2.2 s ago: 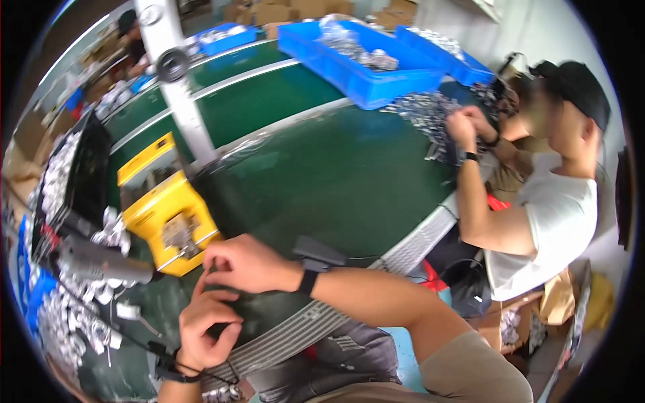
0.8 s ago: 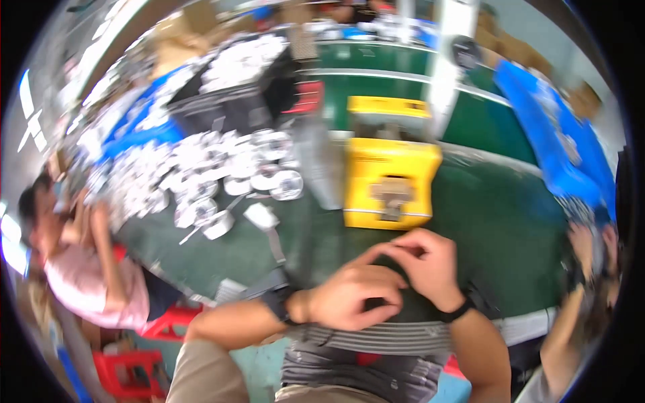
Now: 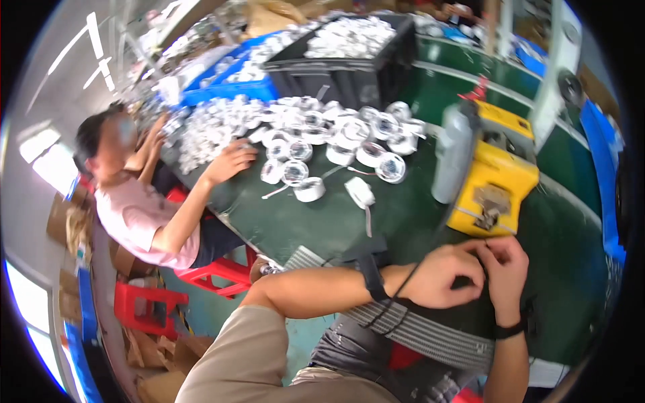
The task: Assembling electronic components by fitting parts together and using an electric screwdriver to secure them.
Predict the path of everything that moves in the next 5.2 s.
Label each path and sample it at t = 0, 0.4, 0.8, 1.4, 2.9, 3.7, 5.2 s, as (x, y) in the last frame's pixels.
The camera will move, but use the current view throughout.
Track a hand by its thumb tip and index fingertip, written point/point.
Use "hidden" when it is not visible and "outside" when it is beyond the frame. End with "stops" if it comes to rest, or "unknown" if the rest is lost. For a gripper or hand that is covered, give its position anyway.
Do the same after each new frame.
grey electric screwdriver: (453, 153) (453, 153) (453, 153) (453, 153) (453, 153) (427, 139) (401, 137)
left hand: (476, 292)/(475, 289) (465, 281)/(468, 281) (463, 282)/(468, 282) (459, 287)/(461, 289) (421, 213)/(407, 214) (418, 195)/(419, 169) (421, 186)/(425, 165)
right hand: (480, 248)/(486, 244) (474, 240)/(478, 242) (475, 237)/(480, 238) (473, 241)/(478, 240) (492, 230)/(496, 217) (484, 232)/(493, 225) (484, 235)/(494, 231)

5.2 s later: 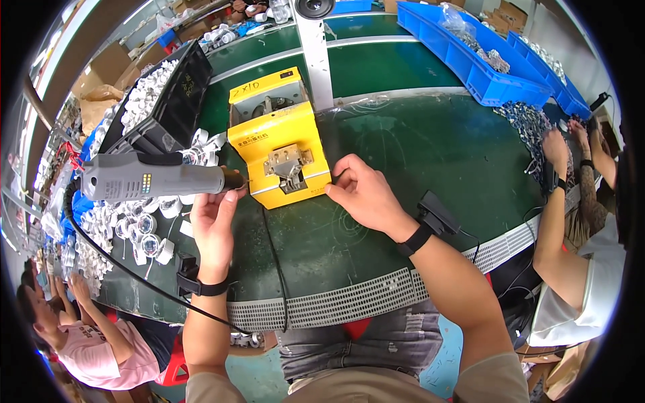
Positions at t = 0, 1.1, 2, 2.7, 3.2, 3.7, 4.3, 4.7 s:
grey electric screwdriver: (159, 179) (158, 175) (163, 161) (162, 168) (166, 172) (153, 168) stops
white round housing with wired circuit board: hidden hidden hidden (481, 118) (481, 118) (475, 123) (295, 229) (285, 232)
left hand: (230, 192)/(227, 172) (229, 192)/(212, 174) (238, 173)/(229, 152) (243, 184)/(236, 165) (242, 194)/(233, 171) (286, 252)/(277, 254) (301, 227)/(307, 199) (283, 217)/(302, 209)
right hand: (331, 189)/(340, 177) (330, 188)/(340, 179) (332, 188)/(342, 179) (332, 189)/(342, 180) (359, 153)/(366, 143) (463, 126)/(476, 120) (316, 226)/(309, 204) (324, 224)/(321, 222)

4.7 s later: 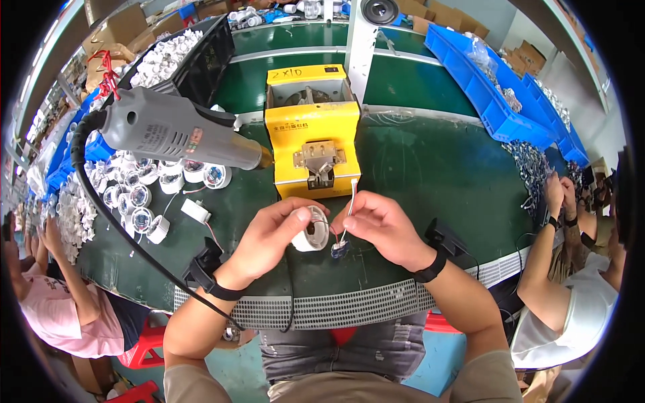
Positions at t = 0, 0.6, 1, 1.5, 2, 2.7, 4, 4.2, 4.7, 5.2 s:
grey electric screwdriver: (181, 132) (181, 132) (181, 132) (181, 132) (181, 132) (181, 132) (362, 96) (357, 95) (356, 99) (347, 146)
white round housing with wired circuit board: (310, 229) (316, 228) (320, 234) (314, 225) (319, 229) (321, 230) hidden hidden (320, 218) (314, 218)
left hand: (309, 212)/(324, 208) (293, 193)/(327, 202) (309, 206)/(333, 201) (316, 211)/(323, 188) (321, 218)/(332, 200) (318, 224)/(335, 189) unknown
right hand: (346, 226)/(342, 224) (331, 236)/(336, 234) (328, 233)/(332, 234) (337, 226)/(335, 223) (334, 233)/(339, 220) (339, 232)/(337, 219) (358, 100)/(375, 66) (356, 95)/(370, 68) (351, 100)/(360, 79) (348, 153)/(352, 121)

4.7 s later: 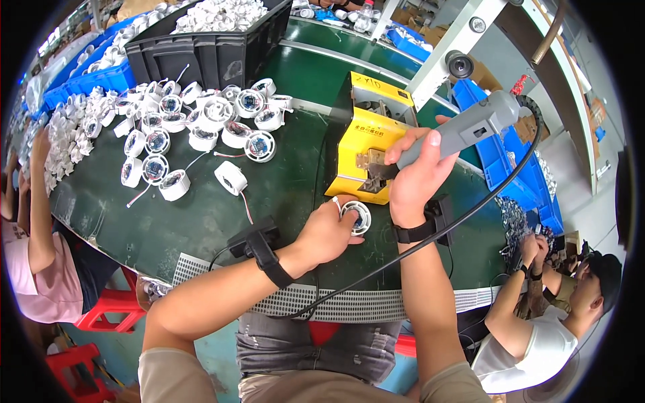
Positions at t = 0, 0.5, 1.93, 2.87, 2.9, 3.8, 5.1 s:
grey electric screwdriver: (456, 136) (447, 167) (441, 181) (382, 147) (383, 147) (397, 147) (411, 167)
white round housing with wired circuit board: (355, 218) (352, 216) (351, 216) hidden hidden (258, 157) (258, 157)
left hand: (356, 213)/(357, 206) (353, 209)/(359, 205) (353, 206)/(358, 202) (262, 172)/(255, 132) (264, 168)/(259, 130) (252, 94)/(240, 89) (343, 177)/(345, 162)
right hand: (435, 131)/(437, 115) (426, 170)/(421, 145) (398, 191)/(403, 157) (347, 173)/(368, 144) (346, 175)/(367, 145) (353, 169)/(381, 147) (356, 186)/(383, 160)

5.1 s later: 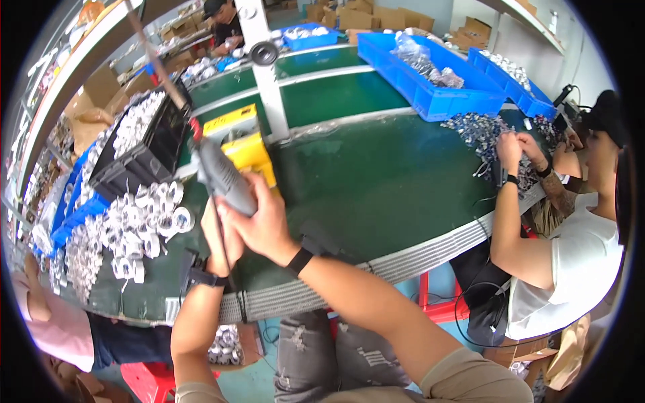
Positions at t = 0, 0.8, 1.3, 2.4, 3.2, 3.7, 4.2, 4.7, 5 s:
grey electric screwdriver: (226, 178) (215, 193) (224, 177) (185, 180) stops
white round housing with wired circuit board: hidden hidden (374, 150) (351, 130) (254, 223) (258, 228) (257, 221) (261, 223) (265, 222)
left hand: (230, 203)/(231, 191) (224, 189)/(239, 197) (230, 191)/(244, 195) (254, 222)/(258, 218) (271, 211)/(281, 202) (254, 200)/(285, 214) (251, 198)/(281, 202) (254, 199)/(283, 206) (261, 203)/(285, 198)
right hand: (226, 207)/(244, 175) (229, 207)/(227, 181) (234, 204)/(236, 172) (352, 131)/(379, 119) (279, 235)/(273, 178) (292, 219)/(284, 215) (292, 215)/(293, 223) (284, 231)/(292, 233) (285, 211)/(288, 208)

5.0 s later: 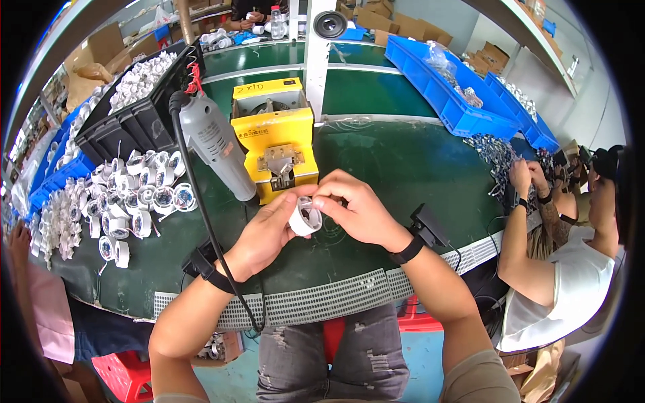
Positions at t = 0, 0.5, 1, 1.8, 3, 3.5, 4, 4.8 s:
grey electric screwdriver: (217, 146) (217, 146) (217, 146) (217, 146) (305, 85) (299, 87) (305, 106) (314, 137)
left hand: (289, 192)/(314, 190) (293, 197)/(302, 172) (297, 203)/(303, 170) (315, 211)/(316, 188) (309, 211)/(316, 205) (305, 210)/(313, 204) (300, 207)/(309, 202) (300, 208)/(307, 201)
right hand: (318, 204)/(320, 201) (326, 197)/(320, 194) (316, 209)/(317, 196) (317, 209)/(314, 194) (292, 95)/(307, 76) (289, 100)/(301, 84) unknown

